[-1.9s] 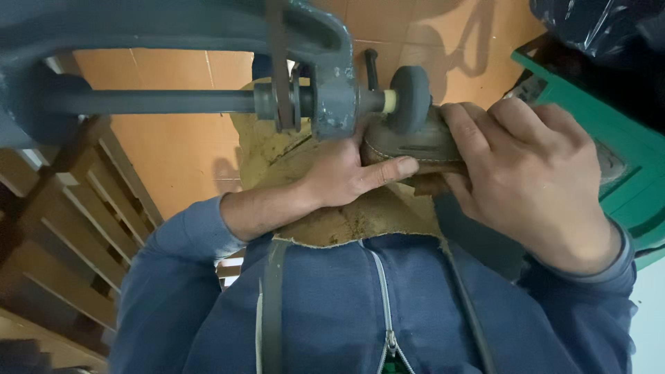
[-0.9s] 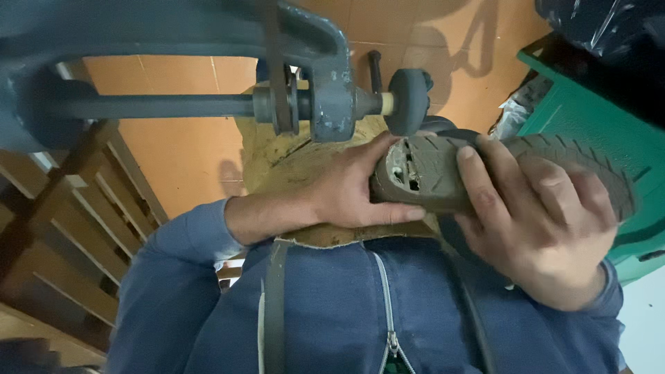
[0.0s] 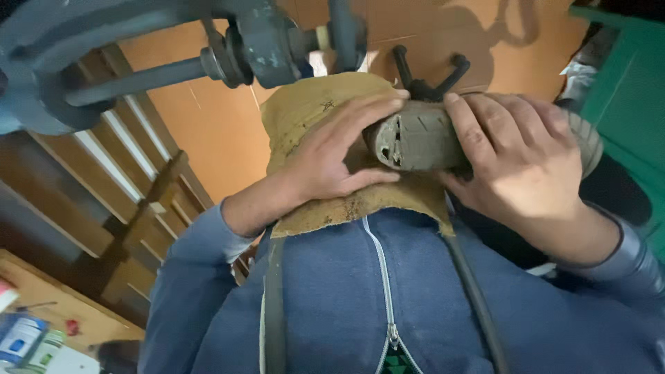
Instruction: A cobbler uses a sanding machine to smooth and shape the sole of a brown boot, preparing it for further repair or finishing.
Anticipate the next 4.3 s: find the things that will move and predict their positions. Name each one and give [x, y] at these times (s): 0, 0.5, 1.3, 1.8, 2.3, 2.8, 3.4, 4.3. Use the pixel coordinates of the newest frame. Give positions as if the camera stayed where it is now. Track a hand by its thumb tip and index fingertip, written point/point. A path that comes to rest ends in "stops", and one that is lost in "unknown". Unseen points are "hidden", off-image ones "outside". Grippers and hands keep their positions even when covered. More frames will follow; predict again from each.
brown leather boot with grey-brown sole: [483, 140] [528, 181] [499, 209] [483, 200] [479, 202] [480, 180] [460, 213] [445, 184]
left hand: [401, 185]/[401, 106] [403, 175]/[423, 175] [400, 239]/[398, 227] [395, 221]/[400, 207] [382, 218]/[388, 200] [351, 189]/[361, 178] [370, 237]/[374, 231] [377, 246]/[372, 172]
right hand: [440, 164]/[451, 101] [463, 173]/[495, 129] [440, 194]/[465, 159] [428, 203]/[471, 155] [426, 195]/[464, 158] [430, 189]/[464, 150] [420, 210]/[435, 169] [414, 198]/[431, 161]

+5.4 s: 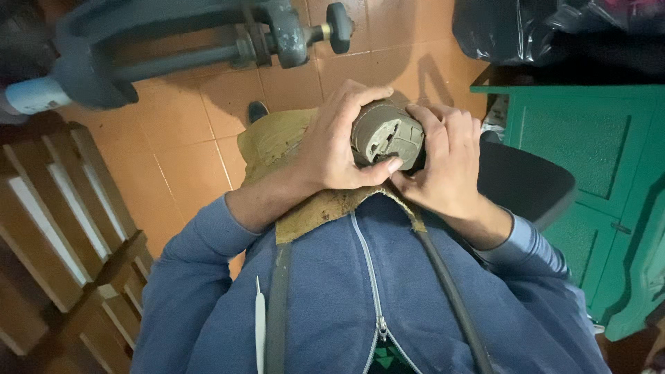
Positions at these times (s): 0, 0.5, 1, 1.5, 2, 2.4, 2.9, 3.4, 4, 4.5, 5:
brown leather boot with grey-brown sole: [405, 135] [396, 137] [394, 134] [405, 139] [423, 128] [428, 127] [425, 125] [425, 123] [421, 102] [419, 84] [416, 71]
left hand: [400, 166]/[393, 95] [390, 168]/[380, 96] [388, 191]/[379, 92] [383, 179]/[388, 112] [376, 155]/[364, 104] [382, 168]/[371, 105] [384, 169]/[375, 105] [379, 167]/[375, 101] [381, 149]/[372, 91] [384, 125]/[371, 69] [377, 110]/[374, 79]
right hand: [397, 161]/[409, 110] [389, 162]/[399, 108] [372, 177]/[395, 104] [394, 187]/[397, 92] [387, 160]/[398, 122] [396, 164]/[399, 132] [394, 156]/[388, 141] [391, 156]/[386, 137] [380, 129]/[380, 96] [380, 109]/[377, 77] [367, 92]/[377, 57]

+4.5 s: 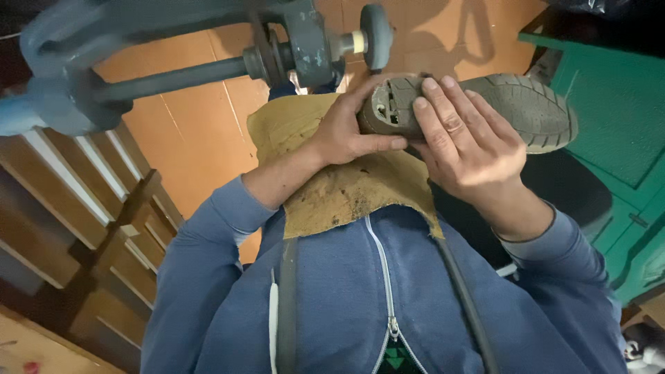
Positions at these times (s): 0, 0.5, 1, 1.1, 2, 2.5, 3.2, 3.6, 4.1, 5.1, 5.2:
brown leather boot with grey-brown sole: [465, 112] [465, 100] [466, 94] [466, 92] [470, 75] [471, 72] [468, 74] [468, 75] [462, 76] [390, 92] [388, 91]
left hand: [413, 149]/[408, 75] [408, 133]/[409, 84] [404, 118]/[400, 82] [404, 115]/[404, 80] [402, 107]/[394, 80] [399, 105]/[395, 79] [404, 103]/[398, 83] [405, 105]/[399, 82] [400, 108]/[394, 81] [383, 149]/[373, 94] [383, 146]/[373, 95]
right hand: [412, 140]/[415, 104] [400, 131]/[420, 83] [401, 119]/[419, 63] [403, 115]/[419, 63] [397, 109]/[413, 49] [399, 108]/[409, 48] [403, 102]/[412, 49] [408, 103]/[417, 50] [400, 105]/[413, 55] [406, 114]/[400, 82] [409, 115]/[397, 80]

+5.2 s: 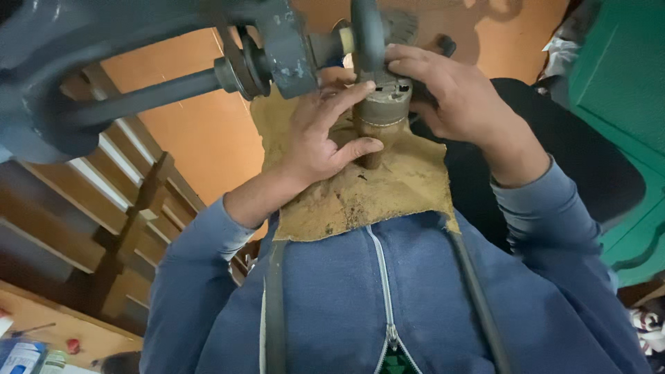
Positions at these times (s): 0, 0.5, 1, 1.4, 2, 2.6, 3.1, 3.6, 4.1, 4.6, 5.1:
brown leather boot with grey-brown sole: [386, 83] [368, 88] [371, 79] [372, 73] [355, 84] [212, 117] [94, 124] [61, 103] outside outside outside
left hand: [381, 148]/[367, 91] [374, 150]/[374, 95] [365, 135]/[343, 59] [365, 131]/[348, 60] [351, 135]/[324, 72] [235, 164]/[169, 104] [132, 170]/[33, 120] [106, 146]/outside [33, 165]/outside outside outside
right hand: [412, 106]/[396, 70] [407, 105]/[367, 64] [399, 83]/[385, 51] [401, 80]/[393, 44] [383, 92]/[377, 55] [259, 132]/[236, 90] [158, 138]/[112, 96] [143, 124]/[84, 77] [58, 135]/outside outside [7, 125]/outside

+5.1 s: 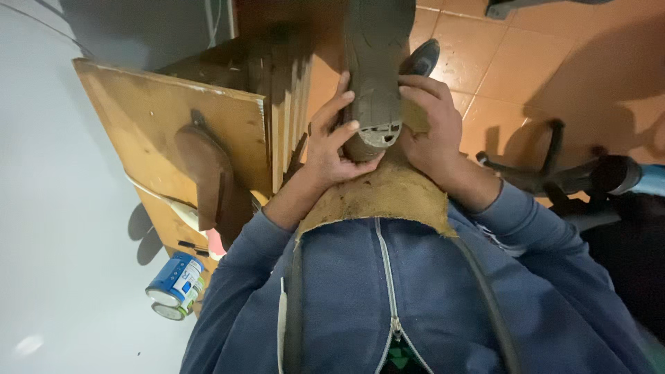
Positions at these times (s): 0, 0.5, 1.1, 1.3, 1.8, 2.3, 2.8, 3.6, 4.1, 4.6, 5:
brown leather boot with grey-brown sole: [374, 83] [415, 90] [466, 72] [474, 69] [556, 70] [614, 79] [621, 85] [429, 71] [415, 48] [405, 32] [407, 31]
left hand: [383, 157]/[360, 128] [383, 149]/[367, 96] [433, 84]/[418, 61] [444, 93]/[426, 49] [503, 64]/[484, 26] [567, 71]/[552, 30] [570, 64]/[560, 38] [380, 79]/[349, 65] [358, 60]/[354, 16] [343, 35]/[341, 10] [342, 38]/[352, 13]
right hand: [415, 124]/[403, 95] [402, 136]/[414, 93] [440, 135]/[442, 127] [444, 122]/[442, 118] [599, 91]/[574, 53] [639, 115]/[610, 90] [627, 108]/[589, 96] [481, 68]/[452, 49] [438, 77]/[445, 38] [420, 41]/[447, 22] [422, 30]/[436, 26]

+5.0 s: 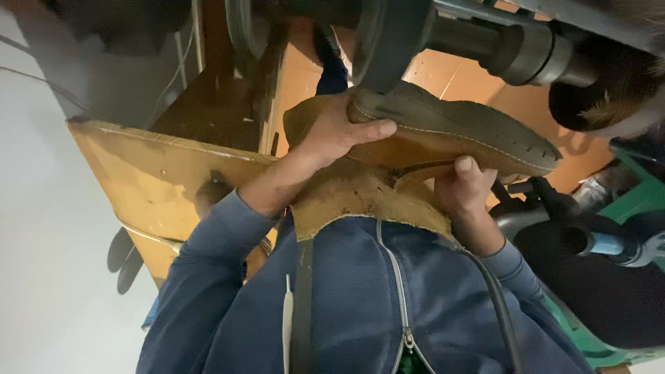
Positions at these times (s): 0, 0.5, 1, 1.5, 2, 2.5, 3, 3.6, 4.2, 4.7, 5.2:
brown leather boot with grey-brown sole: [447, 135] [445, 136] [440, 141] [441, 140] [444, 142] [445, 143] [449, 148] [449, 152] [451, 144] [448, 148] [453, 184]
left hand: [390, 135]/[393, 105] [389, 130]/[398, 112] [387, 140]/[383, 95] [385, 138]/[383, 92] [398, 142]/[393, 100] [399, 133]/[386, 95] [400, 147]/[391, 110] [393, 152]/[389, 112] [399, 134]/[390, 105] [402, 143]/[396, 101] [393, 196]/[406, 125]
right hand: [465, 143]/[467, 127] [451, 152]/[476, 143] [427, 158]/[444, 140] [428, 155]/[444, 142] [430, 155]/[444, 143] [424, 169]/[435, 157] [433, 158]/[441, 148] [434, 161]/[438, 151] [424, 160]/[444, 146] [431, 164]/[428, 152] [446, 198]/[451, 179]

